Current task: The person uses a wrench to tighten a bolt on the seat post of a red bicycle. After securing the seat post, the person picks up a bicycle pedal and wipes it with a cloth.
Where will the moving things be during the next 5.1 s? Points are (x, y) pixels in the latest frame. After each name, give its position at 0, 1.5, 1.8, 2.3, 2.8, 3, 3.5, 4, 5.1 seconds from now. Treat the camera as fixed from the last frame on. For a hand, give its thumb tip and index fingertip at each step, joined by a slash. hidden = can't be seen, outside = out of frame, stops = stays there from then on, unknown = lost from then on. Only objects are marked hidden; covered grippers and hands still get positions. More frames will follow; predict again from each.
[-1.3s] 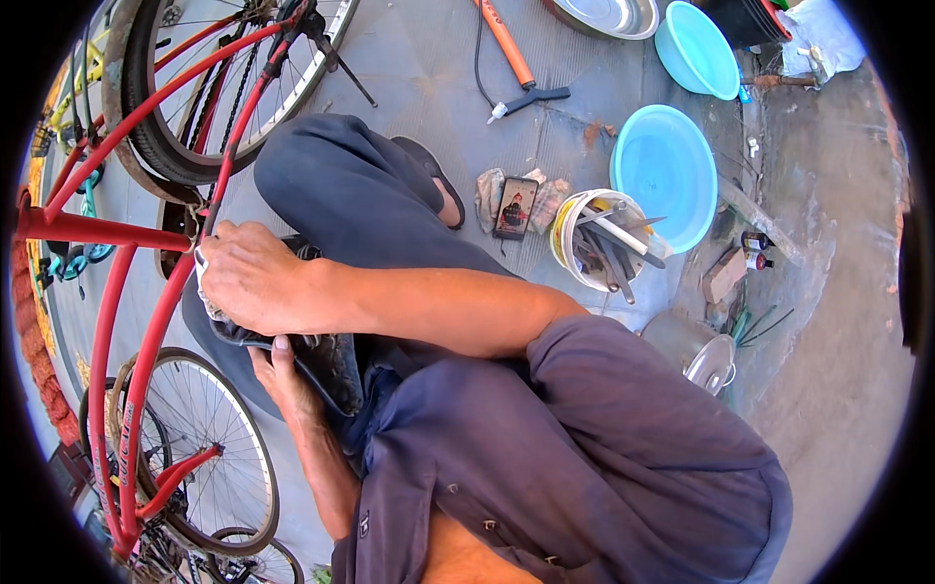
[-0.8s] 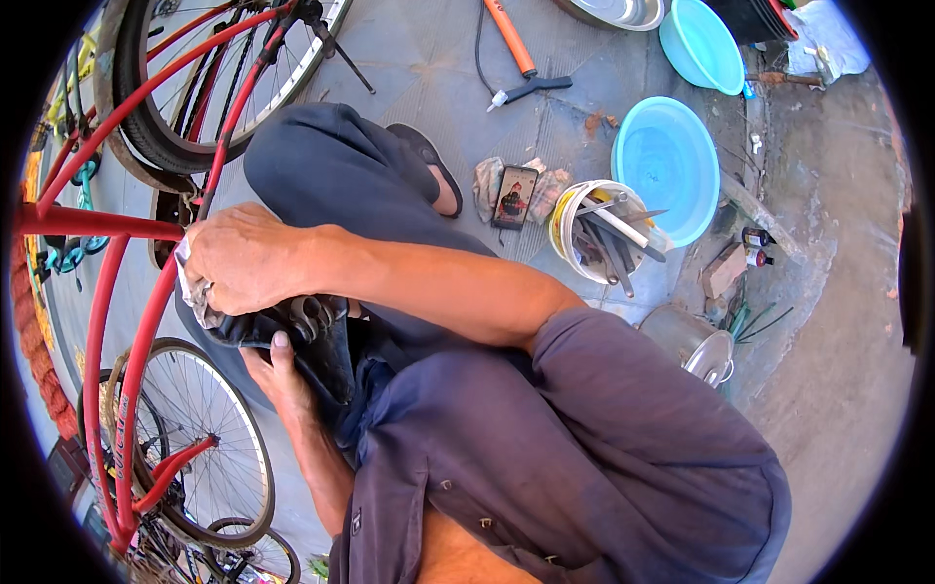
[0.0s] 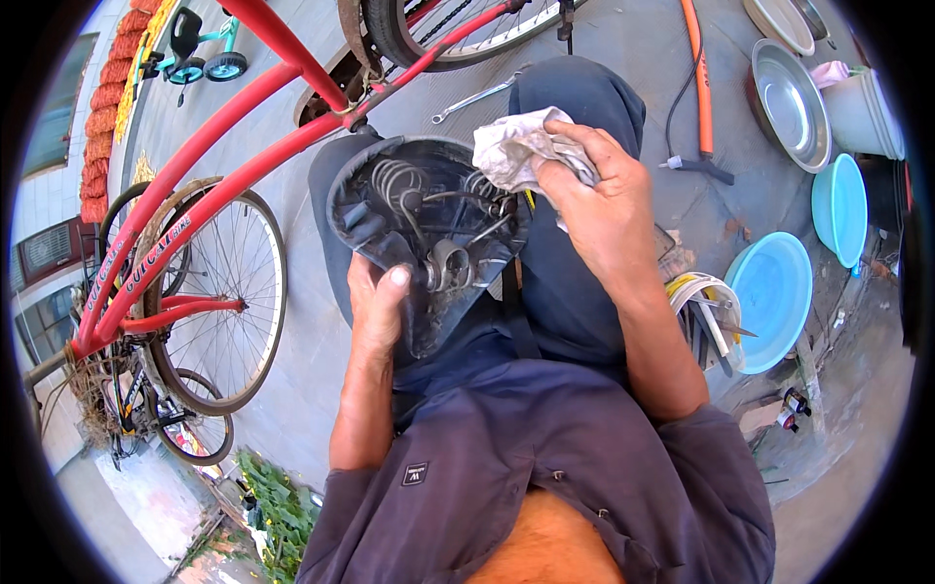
black bicycle saddle with springs: (431, 234) (428, 208) (435, 204) (451, 216) (460, 211) (455, 211) (459, 214) (460, 214) (456, 197)
crumpled white cloth: (523, 150) (483, 263) (484, 266) (524, 245) (487, 283) (526, 281) (570, 260) (520, 323) (511, 305)
left hand: (402, 269)/(393, 218) (410, 209)/(394, 194) (434, 213)/(399, 193) (443, 222)/(418, 199) (445, 215)/(424, 194) (419, 216)/(423, 196) (402, 205)/(440, 195) (425, 207)/(430, 188) (485, 264)/(408, 207)
right hand: (541, 164)/(543, 133) (484, 299)/(478, 259) (483, 298)/(474, 264) (528, 274)/(524, 231) (489, 317)/(485, 295) (530, 309)/(522, 277) (566, 279)/(577, 239) (507, 330)/(516, 298) (499, 257)/(501, 238)

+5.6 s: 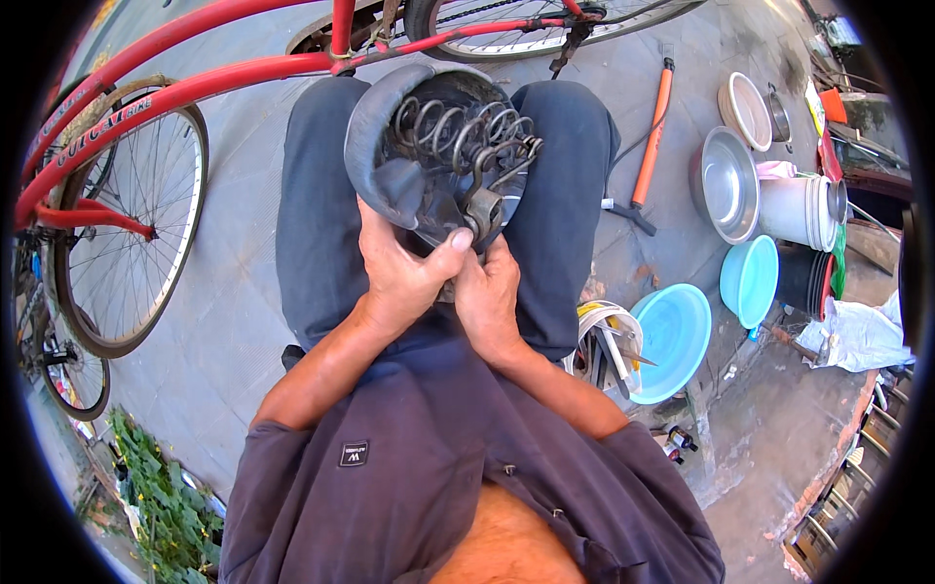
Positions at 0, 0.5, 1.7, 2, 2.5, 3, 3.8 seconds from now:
black bicycle saddle with springs: (443, 168) (408, 144) (370, 119) (372, 112) (385, 113) (394, 121) (390, 126)
crumpled white cloth: (445, 275) (436, 265) (409, 168) (410, 170) (430, 187) (435, 200) (422, 235)
left hand: (466, 231)/(402, 165) (401, 161)/(356, 123) (336, 116)/(349, 106) (336, 118)/(351, 107) (367, 127)/(348, 104) (392, 144)/(356, 105) (358, 141)/(350, 109)
right hand: (457, 241)/(458, 220) (432, 233)/(436, 205) (420, 221)/(391, 166) (424, 203)/(391, 156) (443, 224)/(415, 173) (428, 231)/(427, 213) (421, 275)/(413, 244)

